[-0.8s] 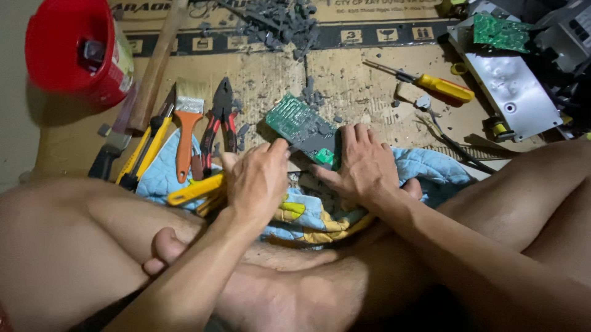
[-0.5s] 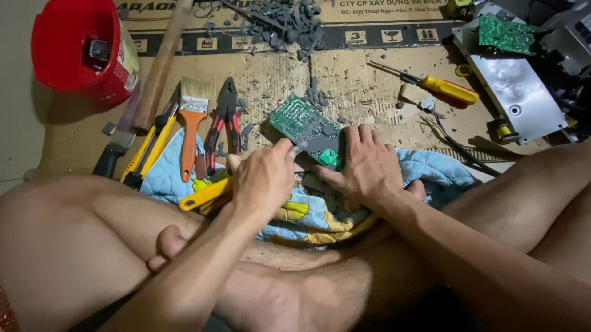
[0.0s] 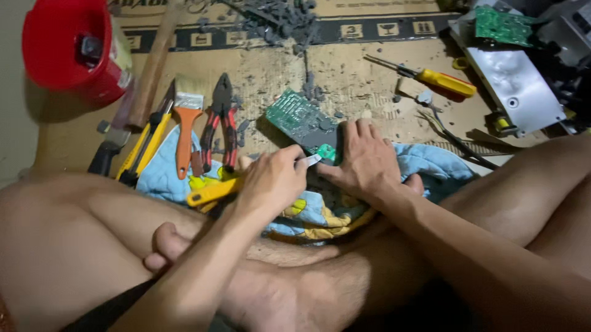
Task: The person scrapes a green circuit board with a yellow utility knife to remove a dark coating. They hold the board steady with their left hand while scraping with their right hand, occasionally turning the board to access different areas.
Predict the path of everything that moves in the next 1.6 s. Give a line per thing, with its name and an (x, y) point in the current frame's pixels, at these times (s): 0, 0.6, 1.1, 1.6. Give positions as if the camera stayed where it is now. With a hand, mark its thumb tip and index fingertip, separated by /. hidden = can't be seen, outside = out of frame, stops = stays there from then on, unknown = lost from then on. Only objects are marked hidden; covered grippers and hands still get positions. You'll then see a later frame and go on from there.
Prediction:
yellow utility knife: (248, 182) (217, 177) (221, 176) (226, 178)
left hand: (309, 163)/(308, 169) (280, 153)/(280, 158) (273, 159)/(277, 163) (277, 155)/(281, 158)

